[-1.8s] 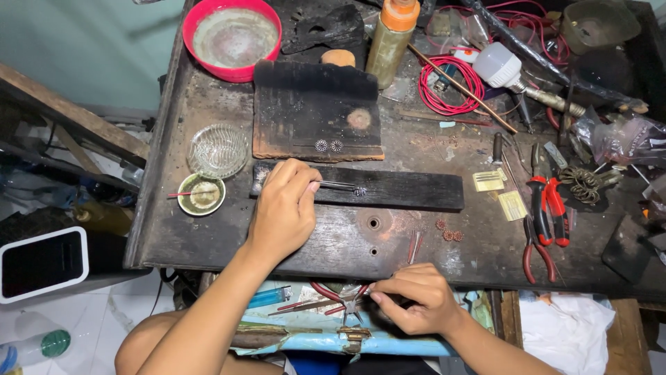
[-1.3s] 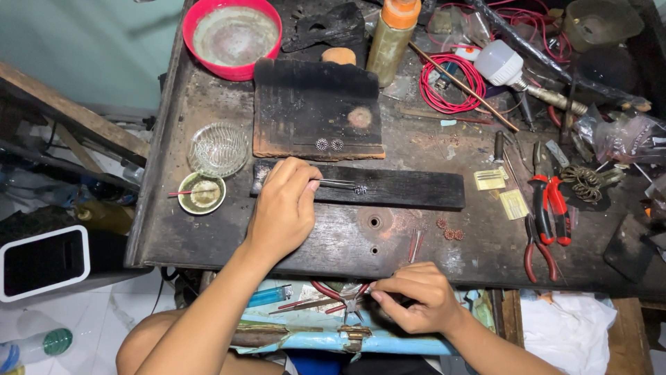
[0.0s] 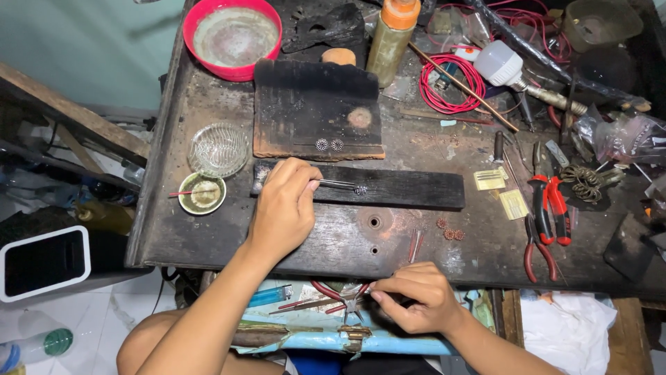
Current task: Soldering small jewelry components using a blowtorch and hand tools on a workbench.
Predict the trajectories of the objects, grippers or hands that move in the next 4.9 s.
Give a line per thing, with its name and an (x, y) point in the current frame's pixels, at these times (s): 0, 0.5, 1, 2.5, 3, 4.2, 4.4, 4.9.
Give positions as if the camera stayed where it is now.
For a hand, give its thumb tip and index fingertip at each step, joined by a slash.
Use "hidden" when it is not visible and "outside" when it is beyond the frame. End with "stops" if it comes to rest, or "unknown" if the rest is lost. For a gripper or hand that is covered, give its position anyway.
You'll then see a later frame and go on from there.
metal tweezers: (326, 182) (326, 184) (292, 213) (308, 265) (325, 274) (337, 269) stops
left hand: (311, 181)/(320, 181) (311, 182)/(319, 181) (292, 215)/(294, 211) (299, 270)/(302, 266) (328, 286)/(331, 296) (337, 277)/(342, 300) (334, 272)/(340, 291) (335, 272)/(341, 300)

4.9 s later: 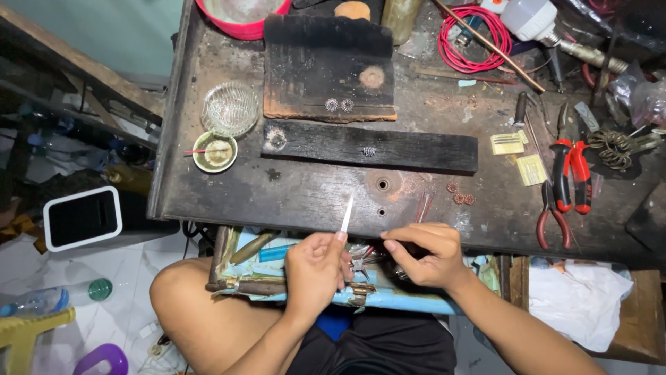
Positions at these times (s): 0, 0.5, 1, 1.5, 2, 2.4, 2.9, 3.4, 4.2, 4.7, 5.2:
metal tweezers: (344, 225) (344, 226) (344, 227) (332, 218) (299, 208) (304, 222) (312, 221) (313, 221) (314, 220) (306, 188) (330, 153)
left hand: (343, 231)/(347, 258) (343, 233)/(346, 258) (342, 233)/(346, 256) (326, 229)/(333, 235) (311, 208)/(312, 209) (318, 222)/(316, 217) (324, 221)/(323, 219) (323, 221)/(322, 219) (324, 220)/(323, 218) (322, 190)/(318, 187) (343, 152)/(339, 151)
right hand: (387, 241)/(384, 239) (387, 241)/(385, 239) (387, 241)/(385, 239) (387, 241)/(385, 239) (384, 238)/(380, 240) (385, 238)/(381, 241) (385, 239)/(381, 242) (384, 239)/(379, 240) (384, 238)/(379, 240) (368, 245)/(365, 237) (321, 224)/(346, 169)

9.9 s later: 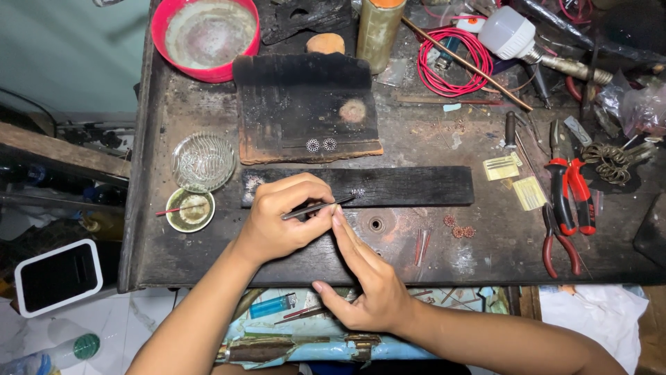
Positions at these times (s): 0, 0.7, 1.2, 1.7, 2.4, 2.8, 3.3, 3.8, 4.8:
metal tweezers: (317, 208) (318, 208) (318, 208) (318, 208) (318, 208) (318, 208) (318, 208) (316, 208) (345, 264)
left hand: (334, 203)/(329, 204) (335, 204)/(328, 203) (335, 204)/(328, 203) (334, 204)/(327, 204) (335, 203)/(327, 203) (335, 203)/(328, 203) (334, 203)/(328, 203) (333, 204)/(326, 203) (346, 268)/(345, 286)

